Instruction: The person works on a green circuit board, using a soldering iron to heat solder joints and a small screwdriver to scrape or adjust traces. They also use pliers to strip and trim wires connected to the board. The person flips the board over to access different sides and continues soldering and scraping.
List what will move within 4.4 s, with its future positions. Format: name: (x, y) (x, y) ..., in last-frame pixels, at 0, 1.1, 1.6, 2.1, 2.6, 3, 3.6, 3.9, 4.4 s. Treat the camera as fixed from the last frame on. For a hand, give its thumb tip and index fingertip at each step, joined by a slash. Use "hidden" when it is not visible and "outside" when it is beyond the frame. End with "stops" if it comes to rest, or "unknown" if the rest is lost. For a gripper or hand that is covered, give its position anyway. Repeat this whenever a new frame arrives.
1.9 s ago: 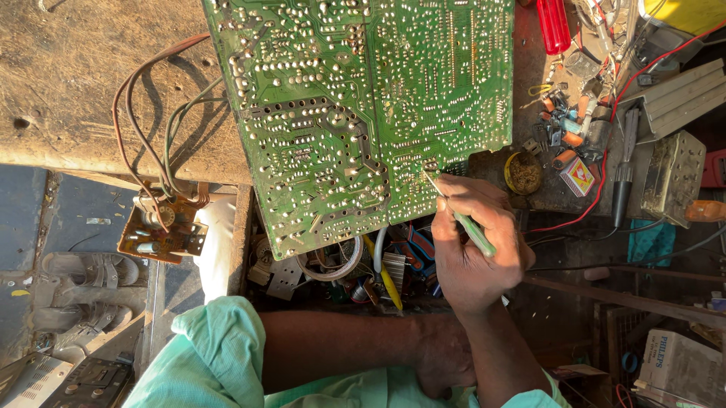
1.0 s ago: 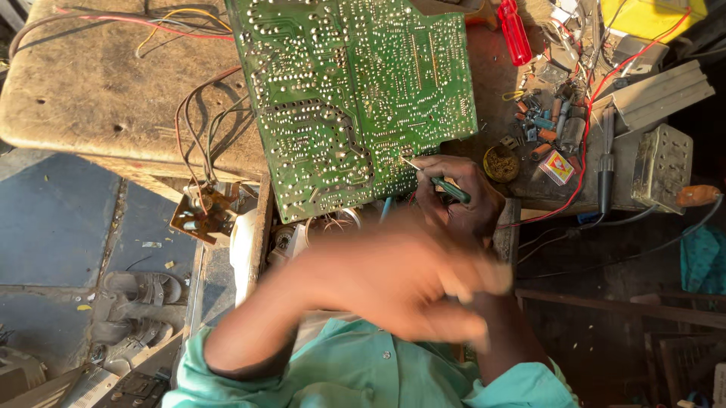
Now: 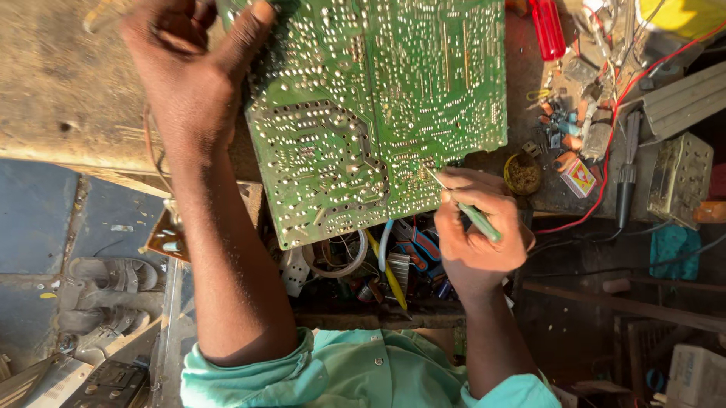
small green-handled screwdriver: (470, 211) (482, 198) (480, 192) (488, 185) (489, 186) (487, 190) (481, 193) stops
left hand: (258, 17)/(222, 3) (252, 11)/(220, 13) (252, 10)/(207, 13) (251, 16)/(212, 5) (250, 12)/(206, 13) (251, 11)/(198, 14) (248, 17)/(197, 29) (249, 15)/(202, 23) (247, 17)/(209, 30)
right hand: (444, 191)/(459, 190) (453, 186)/(499, 181) (452, 181)/(500, 183) (459, 178)/(508, 181) (455, 182)/(503, 183) (456, 181)/(502, 185) (456, 183)/(504, 188) stops

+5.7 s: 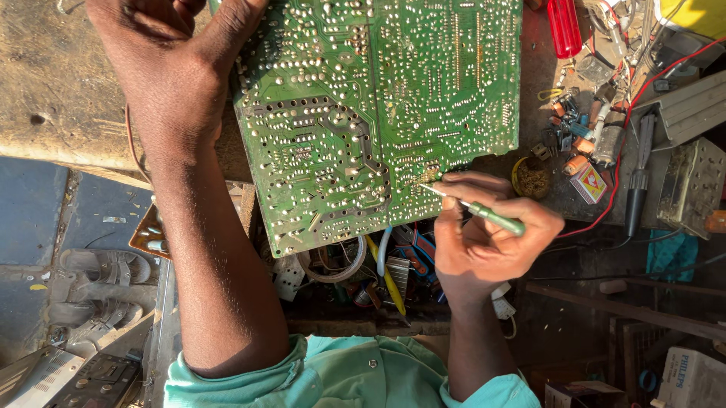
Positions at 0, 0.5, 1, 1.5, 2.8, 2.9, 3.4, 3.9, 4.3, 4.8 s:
small green-handled screwdriver: (478, 210) (485, 205) (490, 214) (478, 223) (475, 226) (470, 230) (468, 225) (463, 224) stops
left hand: (242, 8)/(180, 7) (234, 14)/(182, 15) (242, 9)/(180, 1) (240, 11)/(186, 6) (248, 5)/(180, 48) (243, 4)/(170, 52) (246, 1)/(182, 45) (242, 5)/(180, 49) (244, 3)/(187, 48) (246, 7)/(187, 47)
right hand: (458, 194)/(507, 204) (460, 192)/(513, 201) (460, 197)/(501, 209) (460, 200)/(506, 214) (454, 201)/(489, 222) (453, 203)/(485, 227) (452, 204)/(482, 225) (451, 203)/(470, 226) (450, 205)/(467, 229) (449, 207)/(464, 229)

